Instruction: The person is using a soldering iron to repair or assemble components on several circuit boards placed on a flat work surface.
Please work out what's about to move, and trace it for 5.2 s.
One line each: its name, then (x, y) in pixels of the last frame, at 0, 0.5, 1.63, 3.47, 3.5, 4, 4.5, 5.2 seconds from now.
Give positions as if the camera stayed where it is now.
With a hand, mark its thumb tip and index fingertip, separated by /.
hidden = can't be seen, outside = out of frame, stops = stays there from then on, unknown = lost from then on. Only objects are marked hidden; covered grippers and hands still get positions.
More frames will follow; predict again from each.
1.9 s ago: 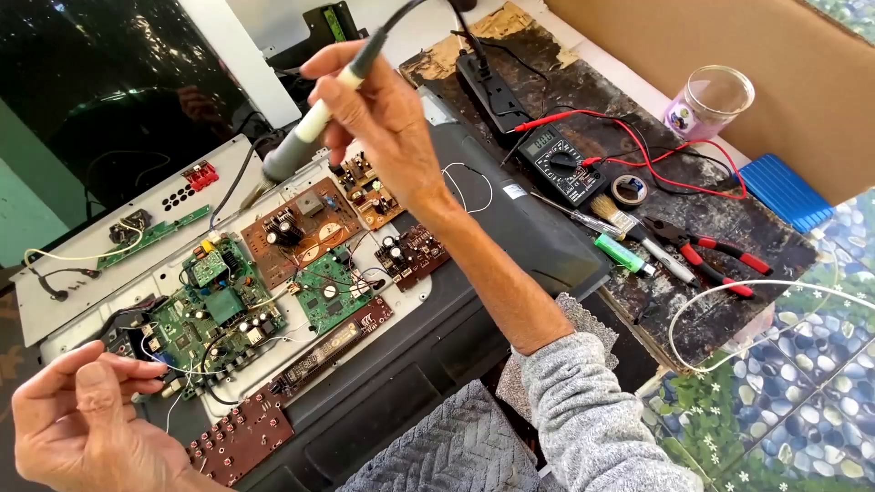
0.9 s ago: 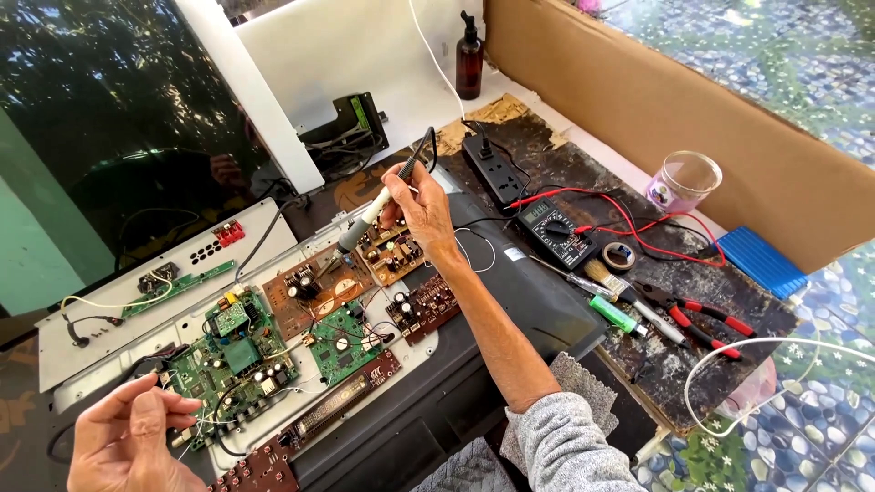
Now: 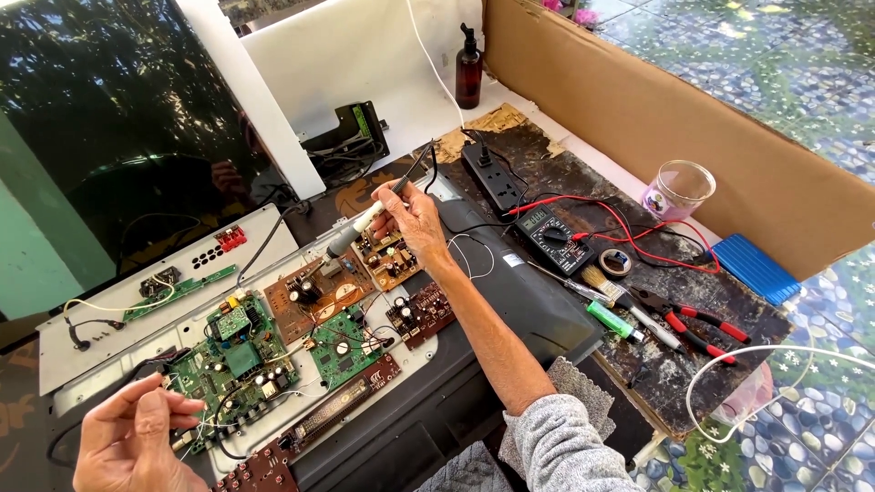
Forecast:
white and gray soldering iron: (366, 219) (377, 209) (378, 213) hidden hidden hidden (396, 196) (326, 276)
gray quilted cloth: (469, 476) (469, 476) (469, 476) outside outside outside outside outside
left hand: (151, 381)/(152, 376) (155, 387)/(163, 379) (162, 387)/(174, 387) outside outside outside (497, 450)/(475, 446) (483, 464)/(464, 463)
right hand: (382, 191)/(374, 199) (398, 184)/(391, 186) (393, 187)/(390, 191) unknown

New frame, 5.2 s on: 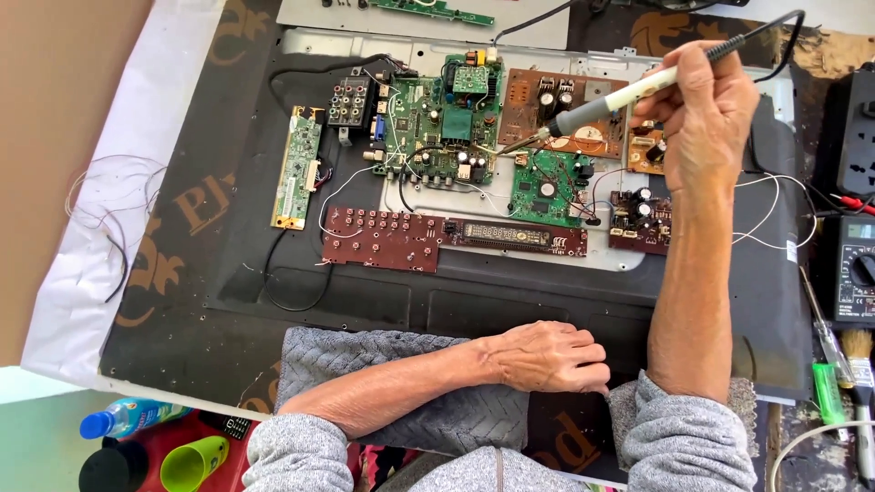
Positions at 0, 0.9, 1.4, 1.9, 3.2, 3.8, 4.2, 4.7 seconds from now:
white and gray soldering iron: (626, 96) (602, 99) (595, 105) (591, 114) (588, 98) (582, 100) (594, 97) (581, 96)
left hand: (610, 386)/(587, 368) (613, 389)/(589, 374) (604, 383)/(585, 376) (587, 363)/(586, 359) (609, 391)/(586, 377) stops
right hand: (688, 52)/(671, 60) (624, 81)/(634, 72) (618, 86)/(616, 86) (612, 90)/(596, 112) (612, 83)/(592, 90) (605, 85)/(587, 92) (621, 78)/(600, 89) (604, 82)/(587, 90)

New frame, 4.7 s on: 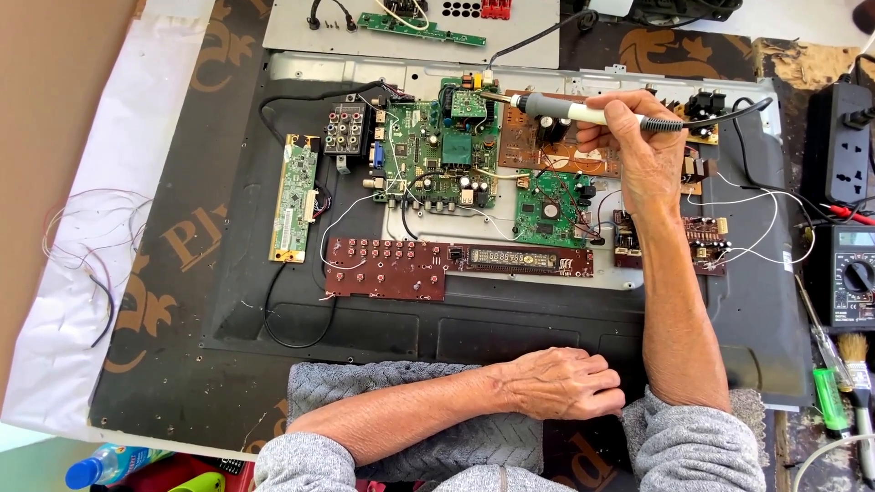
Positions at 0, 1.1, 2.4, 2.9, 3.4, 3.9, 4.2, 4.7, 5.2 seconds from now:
white and gray soldering iron: (585, 113) (579, 115) (580, 114) (575, 117) (546, 136) (549, 137) (549, 137) (550, 138) (528, 148)
left hand: (625, 405)/(597, 392) (622, 390)/(598, 393) (620, 386)/(598, 393) (615, 382)/(598, 394) stops
right hand: (609, 101)/(591, 107) (603, 105)/(586, 110) (606, 102)/(590, 107) (608, 104)/(589, 112) (573, 125)/(552, 127) (578, 122)/(558, 128) (576, 123)/(556, 132) (578, 125)/(557, 130) (554, 140)/(536, 139)

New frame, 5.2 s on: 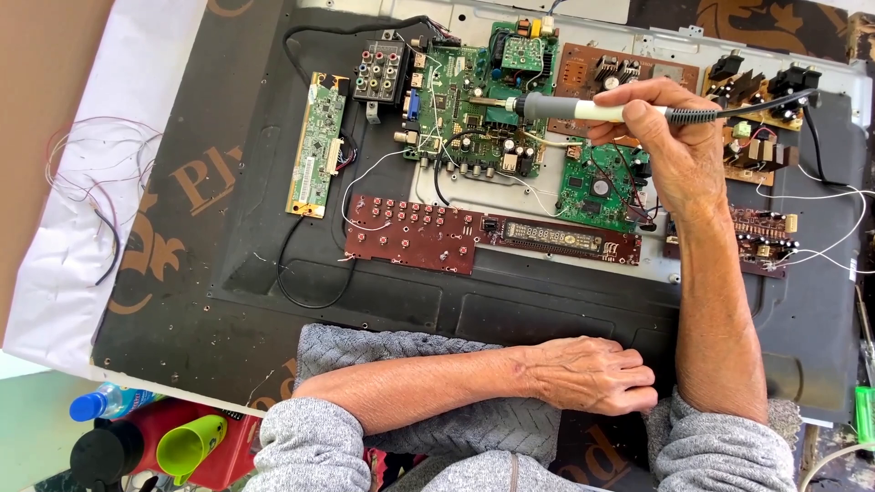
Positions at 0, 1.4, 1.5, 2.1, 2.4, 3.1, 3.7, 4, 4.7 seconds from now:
white and gray soldering iron: (592, 111) (613, 109) (609, 112) (614, 109) (644, 98) (656, 93) (650, 93) stops
right hand: (629, 102)/(602, 102) (657, 84)/(626, 104) (651, 84)/(621, 108) (660, 82)/(625, 103) (706, 71)/(658, 102) (716, 59)/(669, 96) (696, 63)/(662, 91) stops

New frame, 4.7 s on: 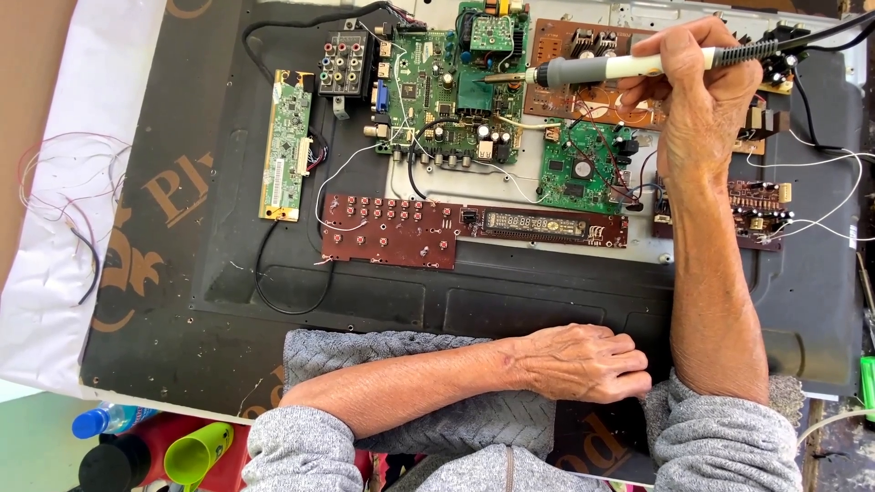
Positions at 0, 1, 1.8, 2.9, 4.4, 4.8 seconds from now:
white and gray soldering iron: (623, 67) (640, 42) (632, 45) (625, 46) (622, 52) (619, 53)
right hand: (668, 33)/(639, 58) (690, 28)/(659, 33) (679, 30)/(651, 37) (664, 33)/(642, 39) (662, 39)/(638, 43) (659, 42)/(635, 46)

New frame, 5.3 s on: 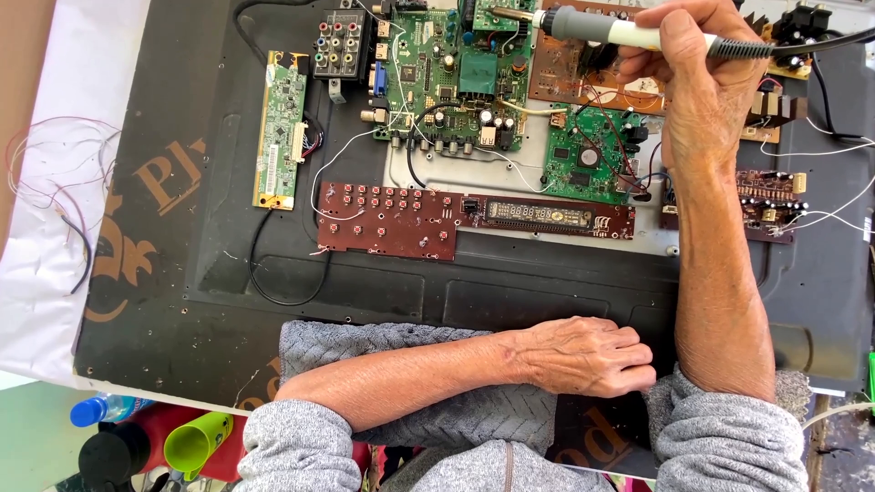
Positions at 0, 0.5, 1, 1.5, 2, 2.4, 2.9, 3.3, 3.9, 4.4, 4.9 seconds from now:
white and gray soldering iron: (628, 34) (624, 33) (622, 32) (624, 32) (625, 34) (626, 34) (637, 31) (647, 29) stops
right hand: (672, 16)/(644, 27) (669, 24)/(640, 25) (665, 30)/(638, 24) (669, 21)/(643, 25) (667, 17)/(640, 27) (668, 14)/(643, 29) (685, 17)/(685, 21) (699, 12)/(684, 9) (705, 14)/(690, 7) (702, 24)/outside (705, 25)/outside

